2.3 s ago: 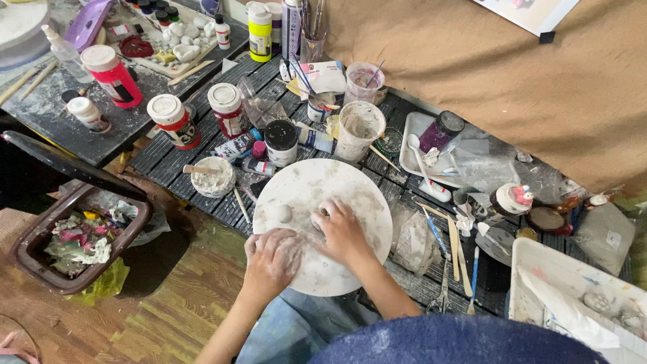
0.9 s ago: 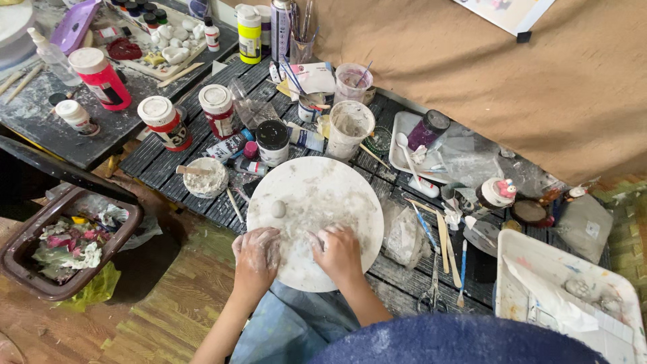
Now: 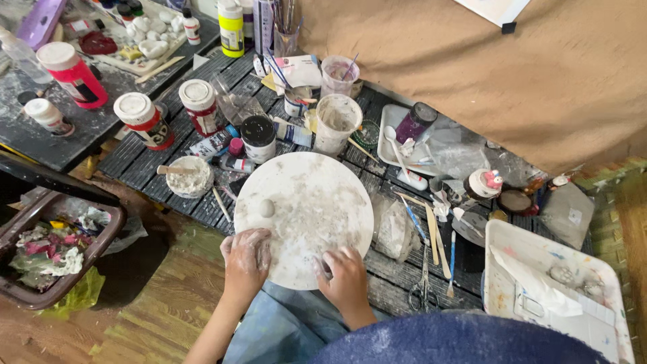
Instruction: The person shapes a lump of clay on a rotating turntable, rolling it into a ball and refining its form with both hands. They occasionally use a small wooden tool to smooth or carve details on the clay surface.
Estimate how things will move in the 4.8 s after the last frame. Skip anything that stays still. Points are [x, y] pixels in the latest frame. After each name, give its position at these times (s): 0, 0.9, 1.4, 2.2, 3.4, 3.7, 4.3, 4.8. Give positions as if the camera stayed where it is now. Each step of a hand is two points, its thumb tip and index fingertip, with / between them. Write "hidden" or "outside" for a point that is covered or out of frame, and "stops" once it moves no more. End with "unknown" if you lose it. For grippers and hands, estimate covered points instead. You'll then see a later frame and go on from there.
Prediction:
small gray clay ball: [267, 208] [267, 208] [267, 208] [267, 208] [267, 208] [267, 208] [271, 216] [298, 222]
rough gray clay lump: [326, 267] [315, 246] [344, 264] [328, 250] [332, 258] [332, 258] [330, 250] [325, 247]
left hand: [267, 248]/[265, 233] [276, 251]/[271, 232] [301, 263]/[298, 244] [282, 267]/[275, 248] [280, 273]/[278, 253] [281, 264]/[272, 241] [281, 225]/[267, 195] [304, 235]/[285, 203]
right hand: [316, 262]/[329, 267] [307, 248]/[310, 234] [339, 255]/[345, 239] [313, 246]/[325, 228] [312, 250]/[328, 257] [313, 247]/[326, 247] [314, 245]/[326, 229] [312, 238]/[321, 214]

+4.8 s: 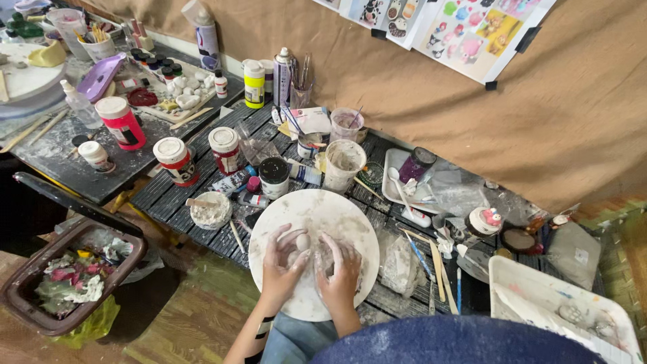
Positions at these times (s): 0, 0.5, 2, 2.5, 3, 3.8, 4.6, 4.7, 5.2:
small gray clay ball: [302, 242] [309, 243] [314, 249] [319, 247] [312, 248] [306, 245] [315, 245] stops
left hand: [308, 256]/[291, 225] [305, 251]/[307, 232] [302, 254]/[301, 234] [307, 257]/[309, 244] [314, 265]/[312, 245] [311, 264]/[300, 231] [317, 270]/[315, 236] [316, 270]/[315, 238] [313, 271]/[316, 242]

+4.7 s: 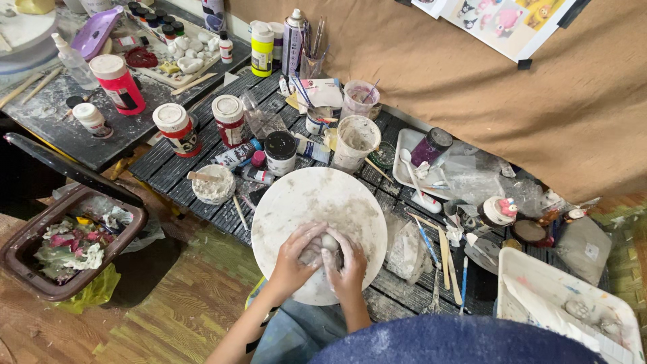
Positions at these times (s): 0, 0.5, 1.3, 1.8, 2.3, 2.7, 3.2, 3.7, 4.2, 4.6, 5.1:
small gray clay ball: [330, 242] [330, 242] [338, 251] [335, 251] [327, 256] [318, 266] [320, 263] [316, 257] [321, 258] [330, 259] [333, 262]
left hand: [323, 258]/[324, 225] [320, 259]/[325, 229] [321, 257]/[321, 231] [315, 258]/[317, 237] [315, 254]/[315, 234] [315, 256]/[309, 232] [317, 256]/[312, 232] [319, 253]/[310, 231] [317, 258]/[313, 232] [317, 258]/[318, 235] [320, 263]/[321, 240]
right hand: [325, 247]/[330, 230] [326, 249]/[334, 231] [326, 248]/[332, 233] [320, 251]/[330, 235] [317, 256]/[326, 236] [315, 261]/[318, 238] [317, 258]/[323, 234] [315, 259]/[323, 233] [317, 251]/[323, 233] [321, 248]/[328, 232] [323, 250]/[328, 238]

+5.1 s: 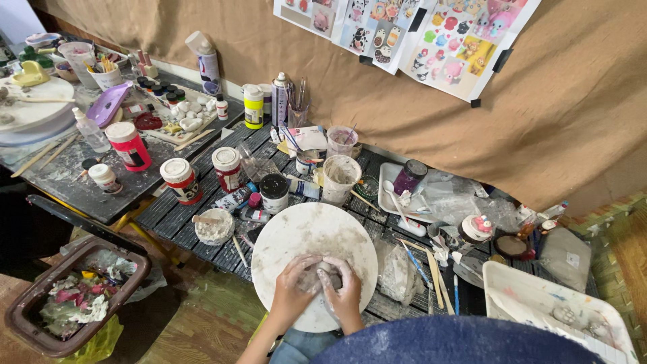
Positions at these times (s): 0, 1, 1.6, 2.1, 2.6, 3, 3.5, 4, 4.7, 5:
small gray clay ball: [326, 266] [308, 260] [299, 255] [298, 264] stops
rough gray clay lump: hidden [343, 281] [339, 286] [337, 289] [330, 288] [334, 290] [353, 263] stops
left hand: [318, 283]/[317, 261] [311, 273]/[305, 253] [304, 264]/[300, 248] [321, 291]/[314, 268] [324, 298]/[323, 278] [333, 305]/[331, 276] [336, 311]/[339, 292] [331, 304]/[335, 292] [326, 308]/[327, 296] [327, 303]/[323, 296]
right hand: [321, 272]/[325, 261] [335, 277]/[341, 263] [338, 288]/[336, 272] [342, 290]/[341, 276] [345, 280]/[344, 275] [358, 290]/[358, 281] [349, 303]/[349, 295] [345, 303]/[341, 296] [339, 305]/[339, 297] [345, 303]/[346, 297]

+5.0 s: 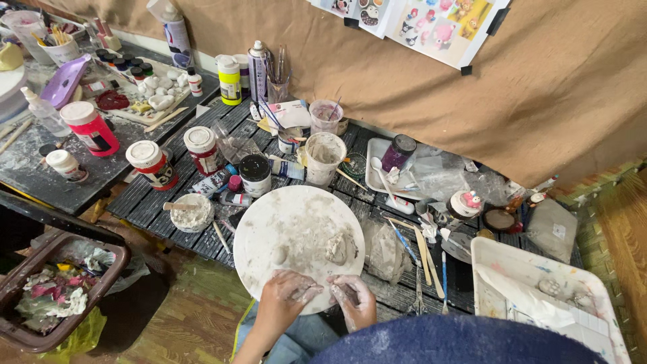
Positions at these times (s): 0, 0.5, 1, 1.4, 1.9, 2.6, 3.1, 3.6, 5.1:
rough gray clay lump: [340, 247] [340, 247] [340, 247] [340, 247] [340, 247] [340, 247] [340, 247] [340, 247] [324, 281]
right hand: [334, 290]/[335, 284] [347, 287]/[348, 278] [341, 291]/[346, 276] [348, 286]/[345, 279] [341, 290]/[339, 287] [338, 290]/[339, 287] [339, 290]/[338, 284] [353, 277]/[351, 269] [324, 280]/[326, 274]

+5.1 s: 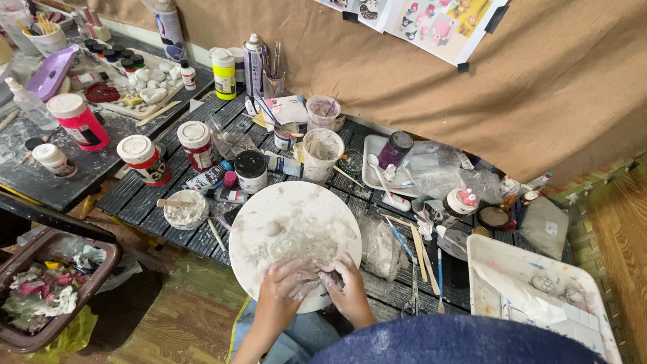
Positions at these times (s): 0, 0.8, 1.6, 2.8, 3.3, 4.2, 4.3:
rough gray clay lump: [321, 277] [318, 276] [312, 275] [290, 264] [327, 264] [313, 266] [309, 266]
left hand: [312, 287]/[312, 278] [309, 279]/[308, 263] [305, 276]/[304, 260] [273, 266]/[277, 258] [338, 270]/[327, 248] [322, 287]/[312, 257] [315, 285]/[308, 255]
right hand: [322, 276]/[324, 270] [323, 279]/[326, 268] [325, 271]/[325, 264] [282, 273]/[297, 256] [376, 273]/[368, 266] [339, 272]/[339, 255] [328, 276]/[328, 259]

